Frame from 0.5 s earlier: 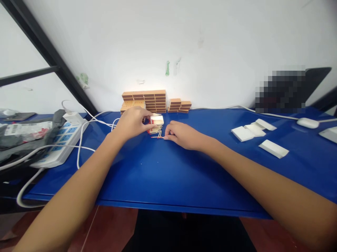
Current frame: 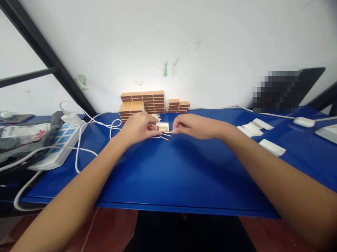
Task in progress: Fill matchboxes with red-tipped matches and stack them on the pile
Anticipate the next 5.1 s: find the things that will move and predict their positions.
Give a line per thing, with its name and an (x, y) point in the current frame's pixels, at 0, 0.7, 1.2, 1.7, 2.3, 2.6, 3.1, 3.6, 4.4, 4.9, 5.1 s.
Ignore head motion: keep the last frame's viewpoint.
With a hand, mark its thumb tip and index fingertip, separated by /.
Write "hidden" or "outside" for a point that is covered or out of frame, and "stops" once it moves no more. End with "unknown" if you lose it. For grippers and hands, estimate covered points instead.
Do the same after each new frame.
white matchbox tray: (162, 127) (165, 129) (158, 122) (157, 122) (157, 121) (157, 123) (164, 129) (158, 121) (155, 119) stops
red-tipped match: (164, 138) (164, 138) (164, 139) (164, 139) (169, 136) (168, 131) hidden hidden hidden hidden hidden
left hand: (160, 134)/(157, 127) (165, 135)/(159, 130) (157, 128)/(153, 122) (156, 127)/(153, 121) (156, 127)/(152, 122) (157, 129)/(153, 122) (164, 135)/(160, 128) (157, 127)/(154, 121) (152, 124)/(150, 120) stops
right hand: (174, 130)/(176, 134) (167, 126)/(167, 128) (164, 135)/(168, 138) (171, 134)/(163, 141) (171, 135)/(171, 137) (173, 129)/(173, 132) (168, 128)/(167, 129) (166, 126)/(165, 129) (162, 135)/(163, 139) stops

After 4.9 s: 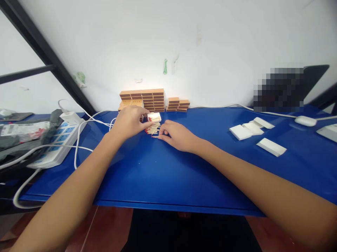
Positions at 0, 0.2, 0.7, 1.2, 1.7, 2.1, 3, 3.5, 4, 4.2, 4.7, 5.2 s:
white matchbox tray: (154, 117) (155, 118) (164, 126) (157, 118) (154, 118) (155, 118) (155, 120) (156, 120) (164, 127) (162, 126) (155, 119) (161, 125)
red-tipped match: hidden hidden hidden hidden (153, 136) (154, 138) (159, 133) (161, 136) hidden hidden hidden hidden
left hand: (152, 123)/(150, 118) (152, 123)/(150, 119) (163, 133)/(160, 124) (155, 124)/(152, 118) (152, 122)/(149, 117) (154, 123)/(149, 121) (154, 125)/(150, 121) (153, 125)/(150, 122) (164, 134)/(159, 129) (162, 132)/(157, 126) (152, 124)/(150, 119) (159, 131)/(157, 123)
right hand: (160, 137)/(161, 138) (161, 135)/(162, 137) (167, 123)/(167, 124) (163, 127)/(162, 128) (159, 134)/(159, 136) (157, 136)/(157, 137) (162, 134)/(165, 136) (165, 134)/(168, 137) (167, 124)/(168, 126) (169, 123)/(167, 124) (159, 134)/(159, 136) (168, 120)/(168, 121)

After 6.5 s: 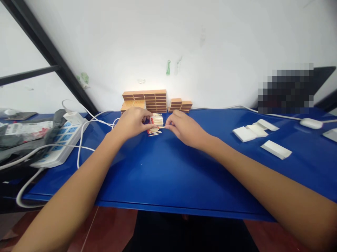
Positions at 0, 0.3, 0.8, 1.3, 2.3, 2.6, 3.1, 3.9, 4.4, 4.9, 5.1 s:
white matchbox tray: (157, 120) (165, 126) (157, 118) (156, 117) (162, 123) (163, 124) (164, 126) (155, 117) stops
left hand: (155, 126)/(152, 121) (163, 131)/(159, 125) (155, 123)/(153, 118) (155, 122)/(151, 119) (160, 129)/(156, 122) (163, 131)/(160, 123) (165, 132)/(161, 127) (154, 122)/(150, 120) stops
right hand: (166, 127)/(166, 129) (170, 121)/(170, 123) (164, 128)/(165, 129) (162, 133)/(165, 136) (168, 121)/(169, 122) (168, 122)/(168, 124) (167, 124)/(167, 125) (162, 133)/(162, 132) (158, 133)/(156, 134) (158, 133)/(156, 132) (159, 134)/(160, 135)

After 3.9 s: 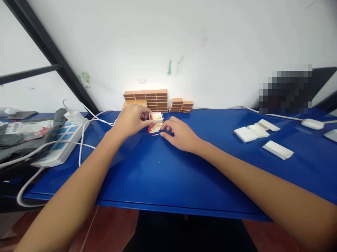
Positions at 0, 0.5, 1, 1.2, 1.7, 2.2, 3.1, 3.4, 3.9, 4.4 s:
white matchbox tray: (156, 117) (156, 118) (156, 117) (155, 117) (165, 126) (153, 115) (163, 125) (164, 124) (154, 115) (155, 118)
left hand: (154, 122)/(151, 120) (155, 122)/(151, 120) (155, 122)/(151, 120) (154, 122)/(150, 120) (166, 132)/(160, 127) (152, 121)/(150, 118) (162, 131)/(159, 124) (163, 130)/(160, 123) (154, 121)/(150, 118) (154, 124)/(151, 120)
right hand: (163, 133)/(162, 132) (159, 133)/(156, 134) (159, 134)/(156, 133) (159, 134)/(161, 135) (168, 124)/(169, 124) (162, 128)/(160, 129) (170, 120)/(170, 122) (168, 121)/(168, 123) (159, 133)/(157, 133) (165, 127)/(165, 131)

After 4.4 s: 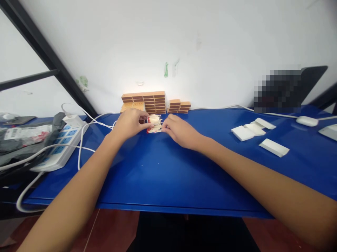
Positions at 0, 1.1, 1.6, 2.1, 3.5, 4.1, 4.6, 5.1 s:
white matchbox tray: (154, 120) (159, 122) (154, 118) (154, 119) (158, 122) (163, 127) (165, 129) (174, 139)
left hand: (153, 126)/(150, 122) (159, 128)/(156, 121) (153, 122)/(150, 118) (153, 124)/(151, 120) (159, 127)/(155, 122) (164, 135)/(160, 128) (166, 136)/(161, 131) (174, 145)/(170, 138)
right hand: (164, 129)/(164, 132) (168, 120)/(167, 123) (157, 133)/(156, 134) (160, 135)/(161, 137) (167, 124)/(167, 125) (167, 127)/(168, 128) (168, 127)/(168, 127) (228, 122)/(227, 117)

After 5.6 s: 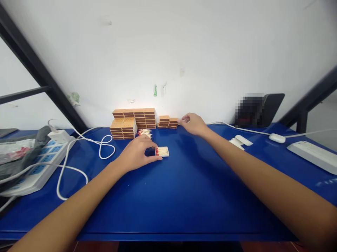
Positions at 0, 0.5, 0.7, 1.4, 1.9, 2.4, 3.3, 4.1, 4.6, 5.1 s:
white matchbox tray: (162, 151) (156, 140) (156, 139) (159, 142) (160, 143) (159, 146) (158, 144) (162, 141) stops
orange matchbox sleeve: (174, 120) (179, 121) (171, 135) (169, 137) (167, 139) (162, 144) (163, 143) (167, 139) stops
left hand: (162, 159)/(159, 152) (156, 146)/(151, 139) (157, 146)/(150, 138) (161, 150)/(155, 140) (162, 151)/(156, 140) (165, 156)/(159, 143) (164, 152)/(160, 140) (154, 136)/(152, 140) (158, 140)/(156, 143) (160, 142)/(157, 143)
right hand: (178, 122)/(181, 123) (181, 121)/(184, 127) (173, 133)/(179, 140) (171, 136)/(176, 140) (171, 136)/(172, 135) (165, 144)/(160, 143) (166, 143)/(169, 145) (170, 138)/(172, 141) stops

